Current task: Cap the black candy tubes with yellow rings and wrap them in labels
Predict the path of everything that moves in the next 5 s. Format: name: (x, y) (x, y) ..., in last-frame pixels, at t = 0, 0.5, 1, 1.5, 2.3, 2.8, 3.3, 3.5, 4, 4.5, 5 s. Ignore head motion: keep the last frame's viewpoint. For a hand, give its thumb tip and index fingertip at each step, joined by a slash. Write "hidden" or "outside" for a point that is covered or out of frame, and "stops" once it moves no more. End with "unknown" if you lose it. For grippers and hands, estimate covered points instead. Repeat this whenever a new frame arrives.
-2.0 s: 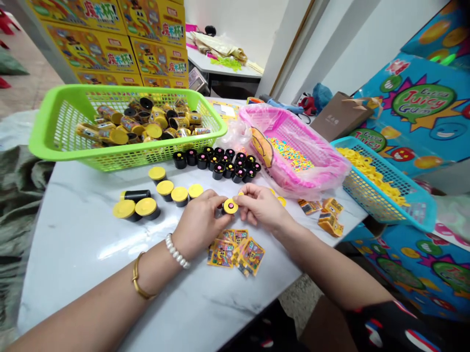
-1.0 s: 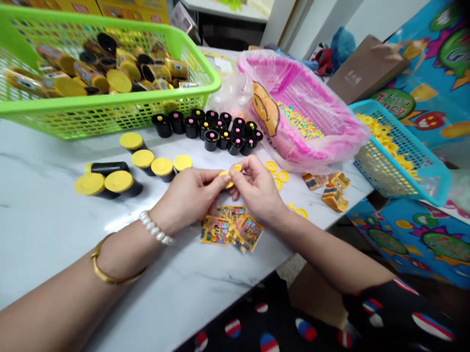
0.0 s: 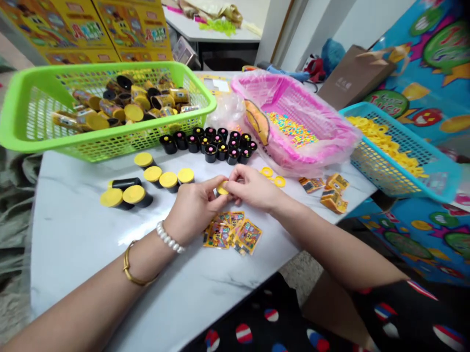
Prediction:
black candy tube: (220, 193) (203, 197) hidden hidden (179, 192) stops
black candy tube: hidden (244, 164) (242, 162) (219, 196) (220, 198) (216, 200) (219, 200) (217, 198) (218, 201) (219, 197) (219, 202)
yellow plastic ring cap: (222, 188) (204, 192) hidden hidden (178, 188) stops
yellow plastic ring cap: hidden hidden hidden hidden (255, 180) (224, 195) (259, 198) (250, 207) (248, 205) (212, 323) (212, 323)
left hand: (229, 198)/(230, 192) (205, 197)/(206, 191) (209, 199)/(208, 187) (219, 200)/(224, 192) (225, 205)/(225, 194) (225, 208)/(221, 204) (225, 207)/(221, 202) (225, 206)/(221, 201) (223, 208)/(220, 204) (227, 205)/(222, 197) (225, 212)/(224, 200)
right hand: (222, 189)/(230, 187) (260, 171)/(260, 175) (247, 165)/(244, 163) (234, 195)/(228, 193) (255, 184)/(250, 182) (224, 192)/(225, 190) (239, 187)/(238, 185) (216, 199)/(221, 194) (224, 191)/(225, 187) (288, 153)/(275, 151) outside

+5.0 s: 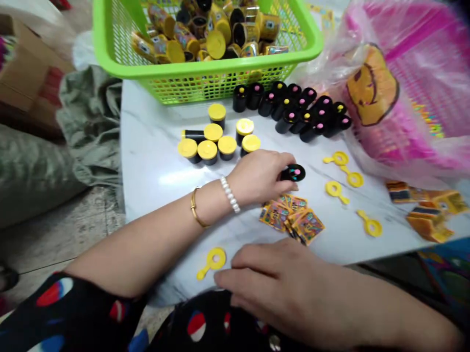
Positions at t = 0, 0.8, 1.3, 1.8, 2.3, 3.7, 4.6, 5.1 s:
yellow plastic ring cap: (215, 259) (309, 210) (308, 173) (299, 172) (302, 169) (302, 174) (304, 166) (299, 173)
left hand: (292, 186)/(291, 172) (292, 185)/(289, 177) (288, 183)/(287, 181) (289, 184)/(285, 181) (300, 185)/(285, 182) (291, 185)/(291, 188) (302, 182)/(303, 170) (299, 181)/(298, 174)
right hand: (242, 306)/(225, 298) (313, 198)/(303, 196) (310, 166)/(306, 171) (301, 165)/(305, 169) (301, 164)/(307, 168) (301, 163)/(303, 169) (307, 163)/(306, 169) (308, 162)/(305, 170)

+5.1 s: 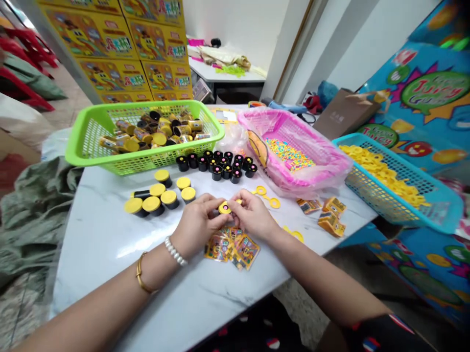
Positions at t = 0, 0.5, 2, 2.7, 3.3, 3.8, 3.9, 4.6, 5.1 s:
black candy tube: (222, 213) (223, 213) (221, 210) (198, 191) stops
black candy tube: hidden hidden (244, 172) (253, 167) (219, 199) (217, 201) (217, 202) (219, 207) (223, 210)
yellow plastic ring cap: (225, 207) (227, 208) (224, 209) (200, 186) (196, 184) stops
yellow plastic ring cap: hidden hidden hidden hidden (264, 186) (254, 187) (250, 185) (220, 205) (224, 206)
left hand: (229, 214)/(229, 209) (227, 219)/(231, 219) (227, 219)/(228, 216) (207, 194)/(199, 188) (223, 210)/(228, 190) (224, 208)/(223, 198) (225, 208)/(223, 197) (226, 214)/(227, 215) (224, 199)/(229, 217)
right hand: (227, 199)/(232, 204) (217, 209)/(228, 205) (214, 210)/(225, 203) (246, 180)/(250, 173) (218, 205)/(222, 193) (251, 188)/(255, 187) (249, 185)/(251, 189) (217, 200)/(225, 200) (220, 199)/(227, 200)

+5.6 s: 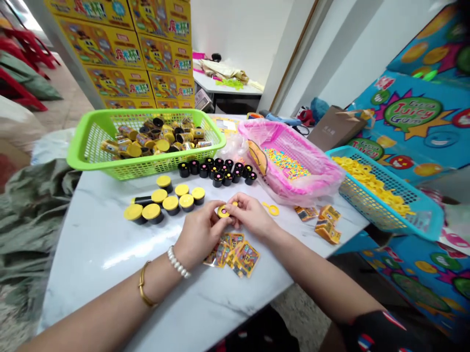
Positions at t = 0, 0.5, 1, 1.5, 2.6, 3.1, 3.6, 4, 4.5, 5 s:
black candy tube: hidden hidden hidden (257, 178) (204, 239) (184, 252) (189, 255) stops
yellow plastic ring cap: hidden hidden hidden hidden (269, 200) (190, 254) (190, 260) (190, 256) stops
left hand: (230, 220)/(229, 208) (231, 219)/(231, 210) (229, 217)/(226, 207) (227, 206)/(222, 194) (206, 246)/(201, 227) (190, 261)/(193, 248) (196, 266)/(196, 262) (191, 267)/(195, 262) (196, 262)/(200, 269) (194, 264)/(194, 248)
right hand: (223, 206)/(229, 207) (231, 200)/(230, 206) (218, 210)/(225, 204) (264, 208)/(265, 205) (274, 205)/(267, 203) (194, 247)/(197, 245) (191, 250)/(202, 250) (188, 248)/(200, 246) (191, 244)/(201, 243) (184, 253)/(197, 249)

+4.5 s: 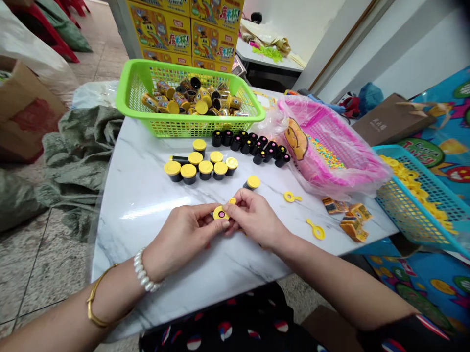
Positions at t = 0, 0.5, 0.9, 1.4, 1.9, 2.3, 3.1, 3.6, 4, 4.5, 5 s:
black candy tube: (218, 216) (216, 214) (215, 215) (214, 216) (206, 207) (208, 206) (199, 196) (199, 194) (197, 193) (195, 192) (195, 189)
yellow plastic ring cap: (253, 181) (253, 181) (253, 181) (253, 181) (253, 181) (253, 181) (253, 178) (243, 176) stops
yellow plastic ring cap: (221, 213) (220, 211) (222, 213) (218, 216) (210, 205) (211, 203) (202, 192) (201, 190) (198, 189) (194, 188) (195, 186)
left hand: (228, 219)/(228, 227) (224, 221)/(224, 208) (225, 220)/(226, 217) (223, 223)/(227, 220) (214, 215)/(205, 217) (207, 213)/(203, 213) (209, 201)/(201, 189) (206, 200)/(200, 191) unknown
right hand: (222, 203)/(232, 205) (218, 209)/(228, 208) (219, 216)/(228, 211) (212, 212)/(225, 208) (214, 210)/(223, 206) (209, 211)/(214, 209) (251, 192)/(250, 178) (230, 187)/(228, 182) (202, 196)/(202, 198) (266, 149)/(264, 148) (261, 155)/(261, 151)

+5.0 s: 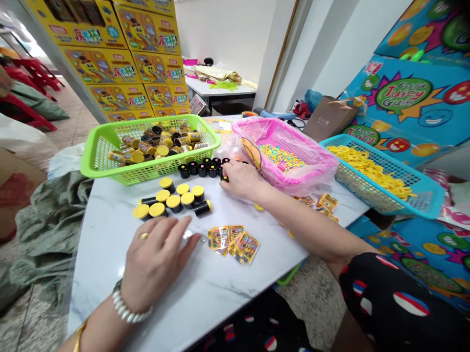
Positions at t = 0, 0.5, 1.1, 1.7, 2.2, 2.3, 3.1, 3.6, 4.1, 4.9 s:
black candy tube: (203, 209) (190, 206) (176, 203) (187, 215) stops
black candy tube: (224, 176) (222, 193) (206, 213) (209, 214) (212, 212) (213, 215) (212, 221) (218, 222) (213, 219) (213, 223)
yellow plastic ring cap: (210, 205) (194, 203) (175, 199) (187, 212) stops
yellow plastic ring cap: (259, 206) (259, 206) (259, 206) (265, 198) (233, 205) (223, 208) (215, 216) (216, 215) (214, 215) (216, 220)
left hand: (193, 235)/(192, 218) (210, 216)/(210, 220) (196, 219)/(201, 210) (214, 220)/(210, 199) (217, 219)/(212, 199) (217, 220)/(212, 201) (216, 224)/(217, 215) (213, 211)/(219, 228) (216, 222)/(217, 205) (215, 223)/(221, 214)
right hand: (226, 181)/(227, 176) (223, 194)/(223, 188) (211, 217)/(203, 210) (251, 202)/(248, 193) (235, 205)/(233, 201) (224, 207)/(224, 202) (209, 214)/(214, 212) (212, 212)/(215, 212) (209, 215)/(216, 212) (208, 214)/(214, 209)

